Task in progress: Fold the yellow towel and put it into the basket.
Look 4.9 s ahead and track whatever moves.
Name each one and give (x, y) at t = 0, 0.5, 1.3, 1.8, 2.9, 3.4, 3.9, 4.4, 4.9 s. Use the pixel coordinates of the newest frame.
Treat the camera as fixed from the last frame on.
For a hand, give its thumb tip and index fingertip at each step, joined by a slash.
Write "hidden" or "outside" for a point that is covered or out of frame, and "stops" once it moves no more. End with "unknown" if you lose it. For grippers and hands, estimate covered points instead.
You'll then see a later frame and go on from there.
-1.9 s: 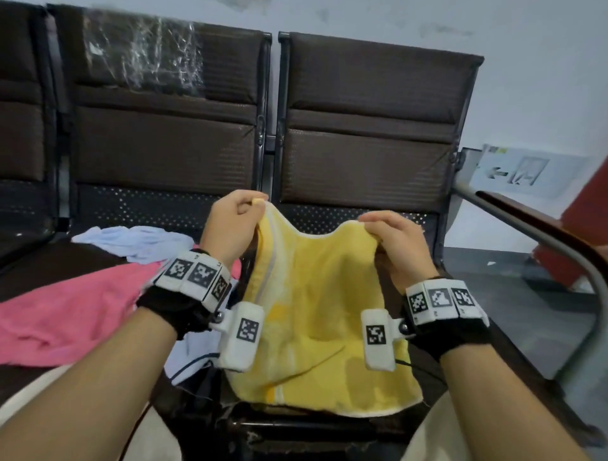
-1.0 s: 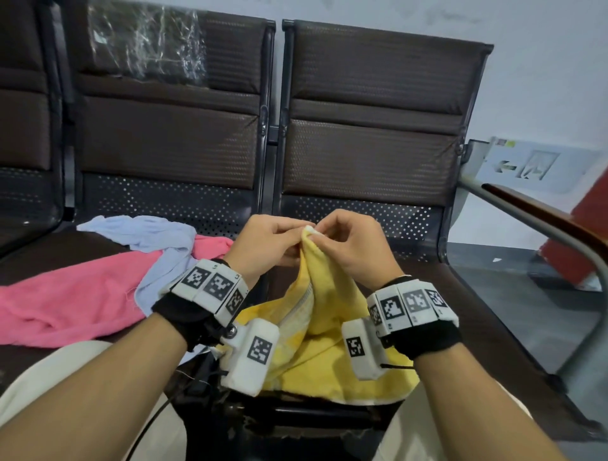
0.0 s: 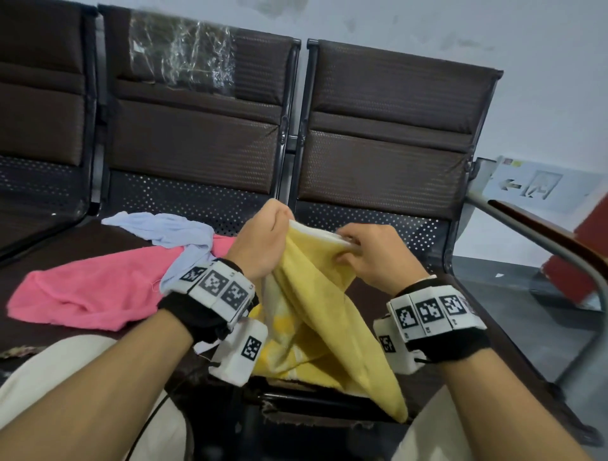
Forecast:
yellow towel: (318, 314) (356, 301) (354, 246) (340, 385) (321, 324) (335, 327) (323, 316) (316, 319) (314, 303)
left hand: (285, 208)/(295, 222) (314, 181)/(306, 184) (316, 210)/(318, 210) (316, 341)/(313, 340) (302, 313)/(306, 285) (304, 339)/(305, 331) (290, 305)/(293, 304) (290, 307)/(285, 308) (316, 306)/(307, 246)
right hand: (339, 255)/(333, 238) (386, 172)/(406, 166) (395, 238)/(389, 235) (371, 392)/(379, 363) (357, 369)/(344, 337) (362, 339)/(358, 334) (352, 302)/(359, 307) (345, 305)/(371, 318) (342, 276)/(353, 261)

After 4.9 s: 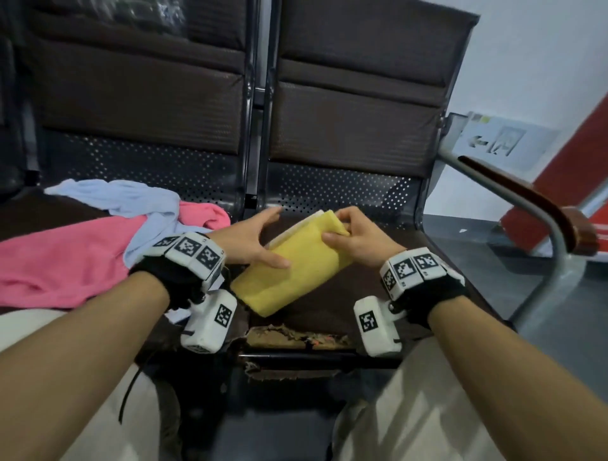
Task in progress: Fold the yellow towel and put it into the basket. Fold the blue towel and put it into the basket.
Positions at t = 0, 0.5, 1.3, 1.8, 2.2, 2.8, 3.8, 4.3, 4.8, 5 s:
yellow towel: (293, 263) (488, 238) outside outside outside hidden hidden hidden hidden hidden
light blue towel: (152, 211) (152, 211) (152, 211) (152, 211) (152, 211) (152, 211) (149, 204) (277, 224) (292, 234) (316, 223)
left hand: (294, 266)/(282, 206) (417, 231)/(417, 210) outside outside (573, 420)/(568, 419) (274, 211)/(279, 210) (187, 249)/(197, 226) (265, 196)/(257, 207) (301, 193)/(287, 199) (262, 207)/(259, 211)
right hand: (320, 235)/(330, 220) (487, 194)/(517, 160) outside outside (581, 454)/(566, 441) (304, 195)/(299, 197) (218, 217)/(220, 219) (333, 163)/(338, 157) (326, 178)/(332, 200) (387, 152)/(370, 168)

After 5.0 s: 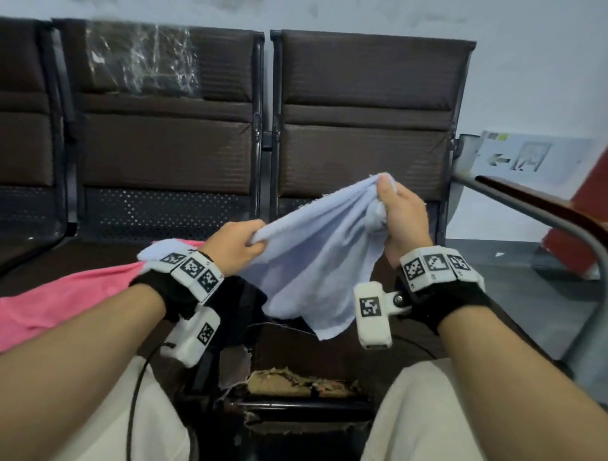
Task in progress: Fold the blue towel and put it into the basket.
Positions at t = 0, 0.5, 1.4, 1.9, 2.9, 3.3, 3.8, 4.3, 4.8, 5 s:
light blue towel: (313, 257) (304, 275) (281, 301) (290, 306) (275, 267) (274, 278) (268, 290) (277, 288) (283, 290) (285, 292)
left hand: (261, 243)/(256, 247) (281, 220)/(283, 235) (271, 298)/(270, 298) (284, 328)/(261, 338) (257, 180)/(259, 175) (257, 227)/(264, 203) (266, 243)/(272, 218) (273, 238)/(277, 239) (291, 241)/(289, 240) (287, 232)/(291, 237)
right hand: (380, 179)/(365, 196) (330, 217)/(332, 210) (321, 276)/(318, 250) (319, 302)/(337, 289) (298, 215)/(290, 203) (299, 222)/(298, 227) (279, 250)/(280, 251) (285, 238)/(285, 238) (287, 238)/(290, 240) (289, 237)/(294, 240)

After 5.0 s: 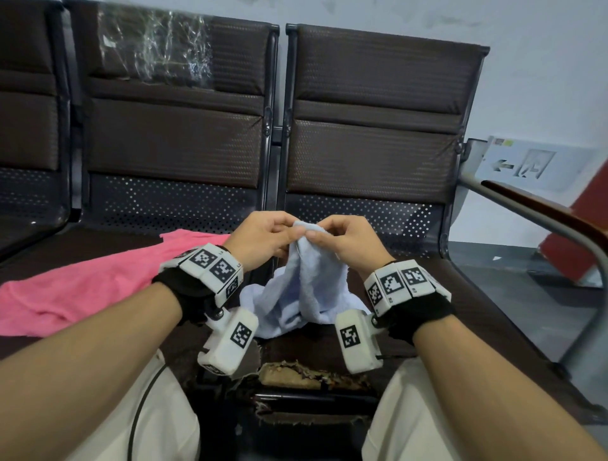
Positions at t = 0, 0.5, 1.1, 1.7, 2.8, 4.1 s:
light blue towel: (306, 287) (292, 277) (283, 292) (319, 229) (304, 275) (297, 286)
left hand: (305, 228)/(307, 233) (246, 203)/(260, 205) (207, 206)/(222, 220) (201, 112)/(204, 119) (279, 203)/(285, 202) (275, 224)/(289, 226)
right hand: (305, 233)/(310, 237) (329, 284)/(362, 279) (375, 292)/(374, 292) (443, 138)/(440, 149) (341, 230)/(329, 227) (301, 246)/(323, 269)

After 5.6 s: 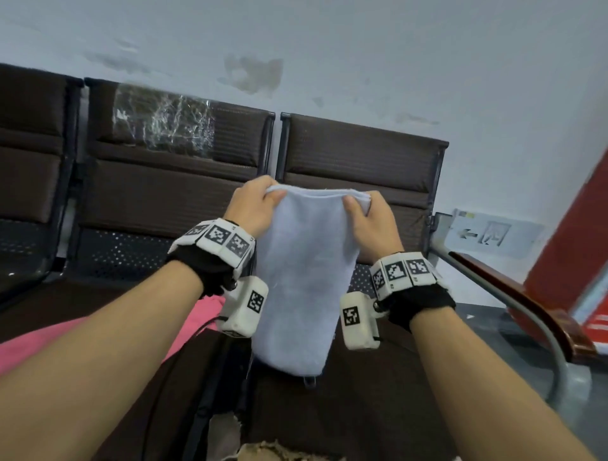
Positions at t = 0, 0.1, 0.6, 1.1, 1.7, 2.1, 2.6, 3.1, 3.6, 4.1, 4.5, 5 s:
light blue towel: (304, 278) (313, 267) outside (308, 426) (304, 404) (311, 412) (303, 414) (293, 394) (300, 420) outside outside outside
left hand: (281, 189)/(280, 196) (285, 199)/(287, 204) (277, 417)/(276, 425) (280, 355)/(286, 348) (274, 375)/(280, 348) (283, 442)/(286, 412) (267, 383)/(275, 381) (261, 377)/(263, 372) (320, 393)/(319, 318) (463, 370)/(440, 350) (506, 345)/(482, 327) (530, 395)/(516, 380)
right hand: (347, 197)/(352, 202) (356, 207)/(361, 211) (360, 422)/(366, 429) (344, 404)/(349, 391) (330, 438)/(322, 409) (346, 421)/(330, 415) (332, 407)/(339, 387) (319, 379)/(341, 390) (311, 346)/(329, 318) (552, 336)/(580, 328) (583, 314)/outside outside

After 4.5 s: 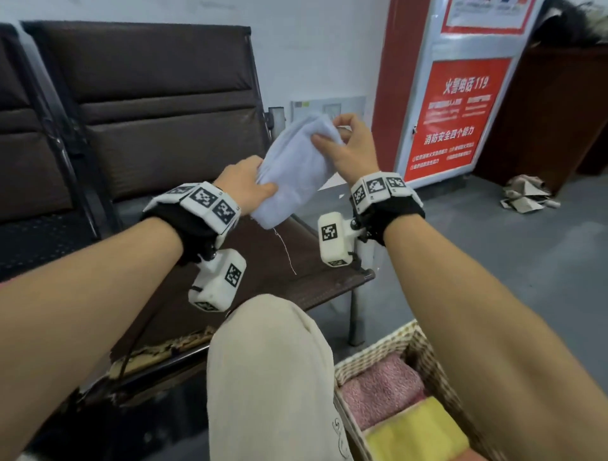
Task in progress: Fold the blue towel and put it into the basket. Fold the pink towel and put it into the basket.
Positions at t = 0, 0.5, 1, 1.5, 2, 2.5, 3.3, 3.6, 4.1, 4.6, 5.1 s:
light blue towel: (296, 171) (332, 200) (424, 374) (426, 443) outside outside hidden hidden hidden hidden hidden
pink towel: outside outside outside outside outside outside outside outside outside outside (86, 245)
left hand: (276, 184)/(262, 178) (309, 214)/(300, 209) (391, 362)/(381, 362) (400, 438)/(386, 429) outside (353, 300)/(358, 302) outside outside outside outside (22, 183)/(29, 193)
right hand: (313, 137)/(332, 126) (345, 176)/(361, 168) (431, 332)/(443, 328) (437, 407)/(455, 423) (460, 446)/(471, 444) (374, 282)/(374, 282) (48, 268)/(49, 270) (30, 311)/(33, 309) (21, 330)/(21, 333) (99, 294)/(113, 282) (139, 169)/(139, 176)

